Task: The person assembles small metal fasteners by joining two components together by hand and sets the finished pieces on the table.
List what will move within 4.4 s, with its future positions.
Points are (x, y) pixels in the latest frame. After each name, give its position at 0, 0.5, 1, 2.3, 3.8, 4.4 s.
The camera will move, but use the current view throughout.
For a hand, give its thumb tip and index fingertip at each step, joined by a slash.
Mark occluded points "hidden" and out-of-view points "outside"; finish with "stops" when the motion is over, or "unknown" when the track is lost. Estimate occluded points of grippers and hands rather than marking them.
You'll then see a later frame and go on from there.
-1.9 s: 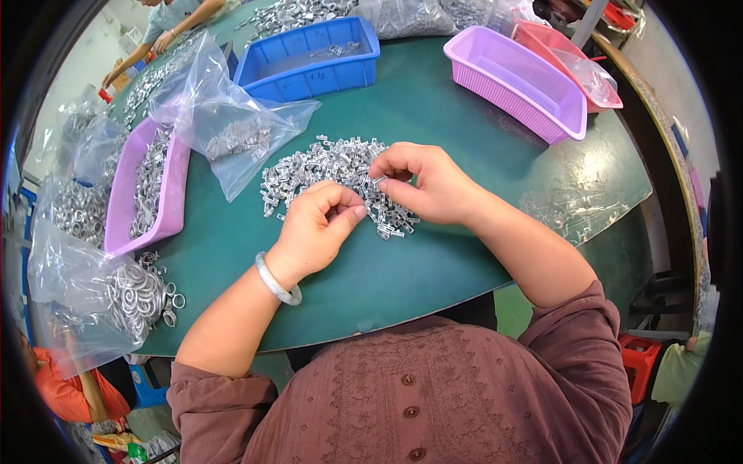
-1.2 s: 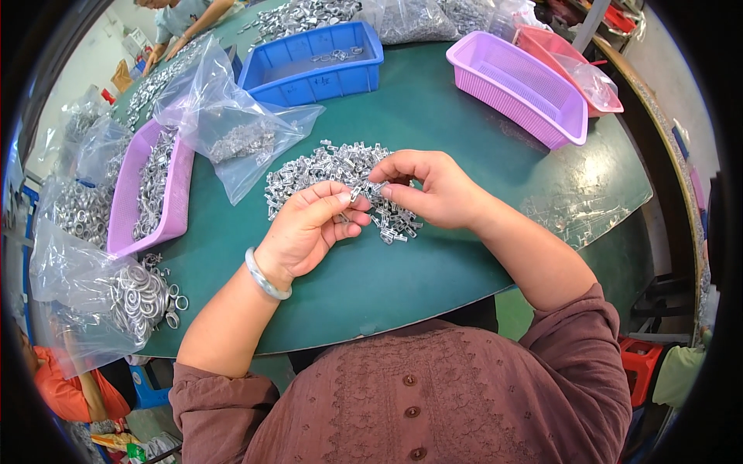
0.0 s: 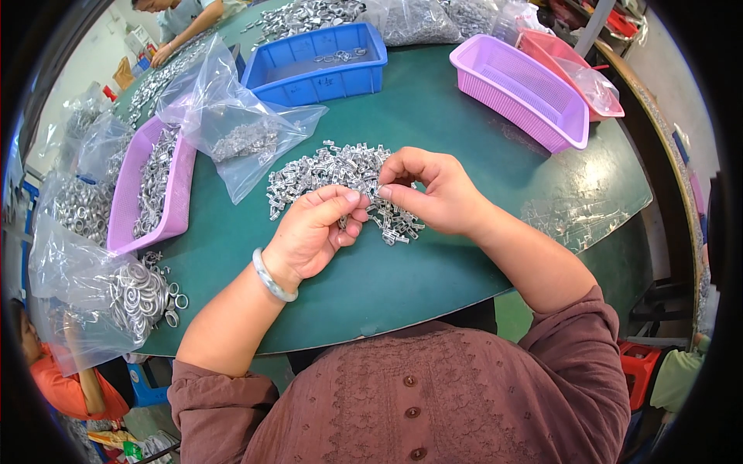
left hand: (351, 195)/(358, 200) (357, 198)/(363, 200) (356, 196)/(360, 203) (369, 211)/(378, 218) (361, 218)/(366, 207) (358, 201)/(360, 198)

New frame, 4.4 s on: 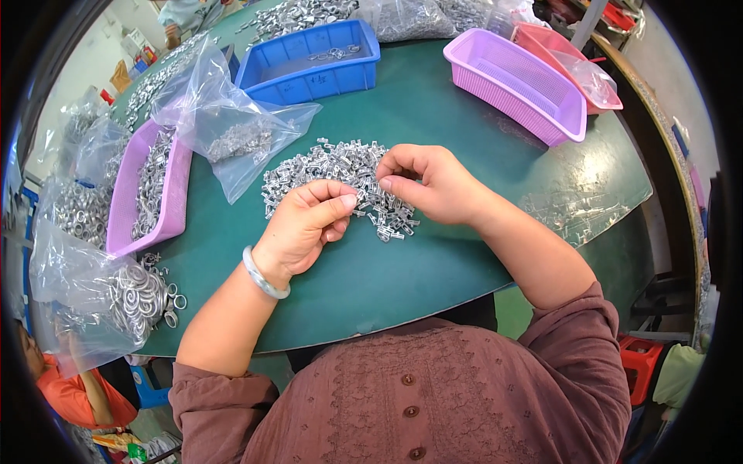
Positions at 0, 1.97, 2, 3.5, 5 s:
small silver metal fastener: hidden hidden hidden (368, 224) (360, 248)
left hand: (351, 198)/(353, 195) (344, 196)/(348, 191) (339, 197)/(345, 190) (356, 223)/(360, 216) (354, 251)/(351, 243)
right hand: (383, 184)/(380, 182) (381, 206)/(377, 196) (381, 212)/(378, 202) (385, 215)/(380, 211) (394, 240)/(390, 234)

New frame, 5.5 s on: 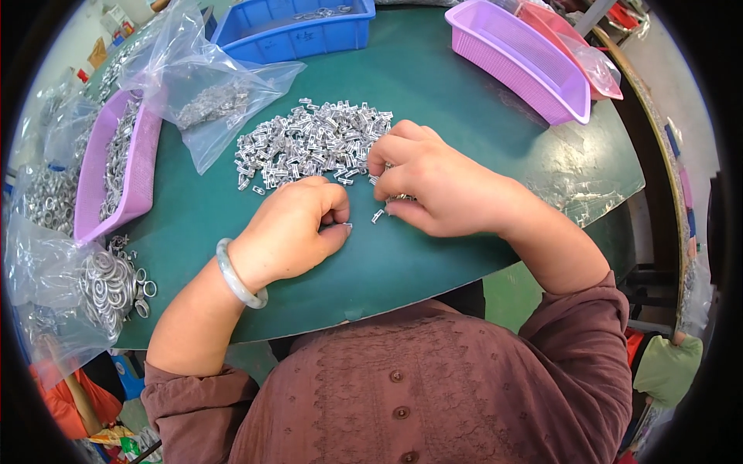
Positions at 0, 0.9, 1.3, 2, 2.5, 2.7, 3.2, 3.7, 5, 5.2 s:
small silver metal fastener: (377, 216) (374, 241) (377, 253) (376, 243) hidden hidden hidden hidden hidden hidden
small silver metal fastener: hidden hidden (392, 212) (390, 220) (388, 233) (390, 235) (394, 247) stops
small silver metal fastener: hidden hidden hidden hidden hidden hidden (410, 213) (400, 224) (390, 240) (390, 240)
left hand: (341, 230)/(338, 222) (361, 249)/(355, 230) (362, 256)/(366, 250) (363, 226)/(368, 219) (371, 238)/(375, 230) (374, 240)/(378, 232) (379, 250)/(378, 243) (382, 236)/(378, 226) (368, 213)/(370, 200) (361, 213)/(365, 203)
right hand: (395, 210)/(388, 201) (393, 236)/(393, 229) (406, 219)/(407, 212) (406, 224)/(408, 215) (400, 234)/(403, 228) (409, 230)/(410, 224) (417, 219)/(418, 210) (407, 227)/(409, 223) (401, 217)/(397, 209) (393, 223)/(391, 213)

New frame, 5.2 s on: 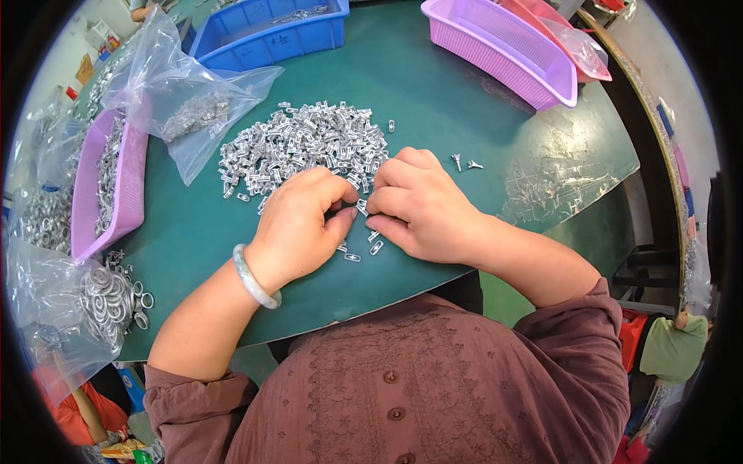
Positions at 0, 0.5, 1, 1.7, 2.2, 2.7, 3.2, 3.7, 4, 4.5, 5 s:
small silver metal fastener: (362, 208) (364, 210) (364, 218) (370, 235) stops
small silver metal fastener: hidden (363, 200) (363, 200) (361, 201) (362, 209) (360, 215) (360, 217) (360, 226) (360, 232) (359, 243) (359, 243)
small silver metal fastener: hidden hidden hidden hidden hidden hidden hidden (385, 203) (376, 209) stops
left hand: (346, 213)/(349, 202) (343, 216)/(346, 209) (349, 224)/(350, 212) (352, 233)/(351, 228) (346, 209)/(349, 205) (344, 214)/(347, 207) (345, 222)/(353, 212) (348, 238)/(348, 232) (357, 227)/(354, 217) (353, 219)/(355, 209) (352, 221)/(356, 212)
right hand: (378, 221)/(376, 211) (387, 206)/(378, 203) (379, 218)/(378, 213) (377, 210)/(377, 204) (377, 207)/(375, 203) (399, 184)/(391, 180) (402, 188)/(392, 181) (399, 197)/(390, 193) (390, 207)/(385, 205) (389, 210)/(386, 205) (386, 211)/(384, 209)

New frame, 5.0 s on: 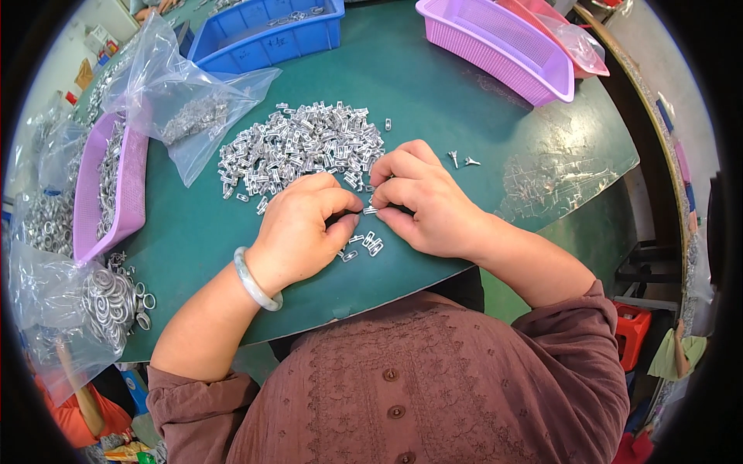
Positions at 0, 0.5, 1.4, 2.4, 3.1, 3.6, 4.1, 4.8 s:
small silver metal fastener: (369, 210) (367, 206) (369, 223) (370, 226) (370, 226) (370, 226) (370, 226) hidden
small silver metal fastener: hidden hidden (374, 196) (368, 209) (369, 219) hidden hidden hidden
left hand: (351, 220)/(354, 210) (355, 220)/(355, 211) (356, 228)/(351, 222) (356, 214)/(355, 211) (357, 226)/(356, 221) (364, 210)/(361, 205) (359, 207)/(360, 201) (351, 227)/(349, 222)
right hand: (384, 210)/(381, 207) (382, 209)/(383, 204) (396, 194)/(389, 188) (395, 195)/(385, 189) (394, 202)/(382, 192) (394, 196)/(388, 188) (398, 191)/(394, 186) (384, 201)/(383, 197)

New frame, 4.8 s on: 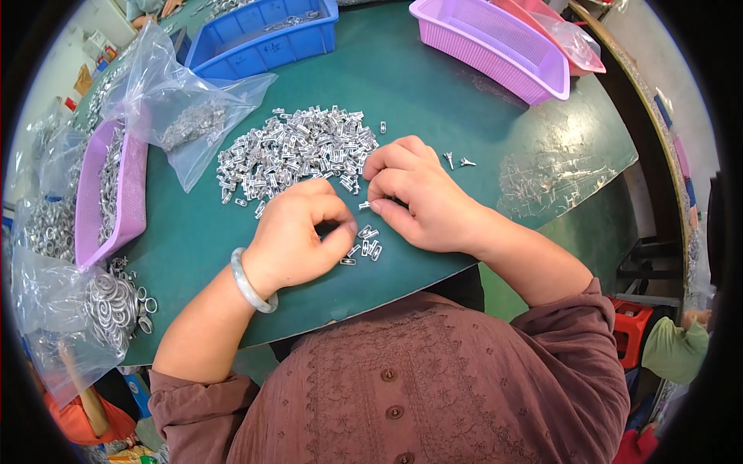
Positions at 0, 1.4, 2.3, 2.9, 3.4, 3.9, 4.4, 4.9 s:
small silver metal fastener: hidden (375, 200) (369, 213) (369, 220) (369, 237) stops
small silver metal fastener: hidden hidden hidden hidden (377, 207) (374, 213) (370, 218) (367, 226)
left hand: (348, 230)/(346, 225) (352, 224)/(352, 219) (353, 227)/(350, 213) (357, 228)/(356, 218) (347, 234)/(353, 225) (359, 226)/(358, 212) (357, 222)/(355, 219) (351, 230)/(348, 230)
right hand: (380, 204)/(380, 199) (388, 207)/(384, 197) (387, 211)/(384, 203) (384, 219)/(381, 210) (394, 210)/(391, 202) (387, 210)/(386, 207) (400, 200)/(395, 190) (407, 198)/(403, 192)

